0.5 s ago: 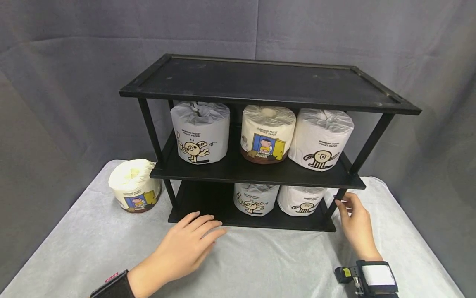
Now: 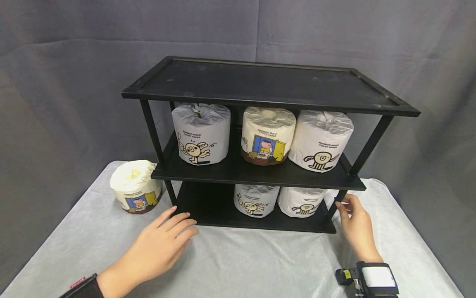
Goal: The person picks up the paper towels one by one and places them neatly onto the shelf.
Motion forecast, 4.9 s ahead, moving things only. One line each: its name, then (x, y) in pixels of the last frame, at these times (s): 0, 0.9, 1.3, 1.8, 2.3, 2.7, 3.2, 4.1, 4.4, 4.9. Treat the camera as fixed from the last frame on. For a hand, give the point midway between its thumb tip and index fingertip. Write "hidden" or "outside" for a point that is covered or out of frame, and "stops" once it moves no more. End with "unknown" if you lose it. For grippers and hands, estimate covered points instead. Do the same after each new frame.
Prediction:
left hand: (197, 228) (158, 193) (143, 186) (138, 186) (143, 187) (144, 186) (145, 187) (143, 190) (141, 193) (138, 200)

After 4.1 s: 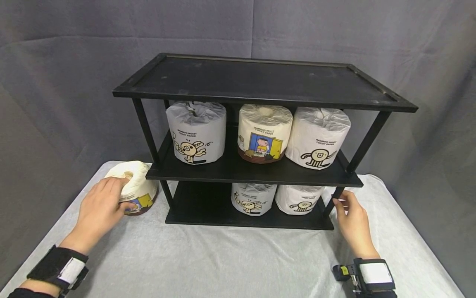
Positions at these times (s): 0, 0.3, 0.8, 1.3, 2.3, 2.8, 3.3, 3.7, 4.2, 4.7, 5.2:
cream paper roll with colorful cartoon wrapper: (132, 188) (131, 189) (130, 196) (130, 202) (137, 214) (148, 217) (167, 219) (182, 217) (192, 214) (196, 212) (199, 209)
left hand: (138, 190) (136, 193) (133, 201) (133, 208) (139, 219) (150, 223) (168, 222) (182, 220) (194, 217) (197, 213) (201, 205)

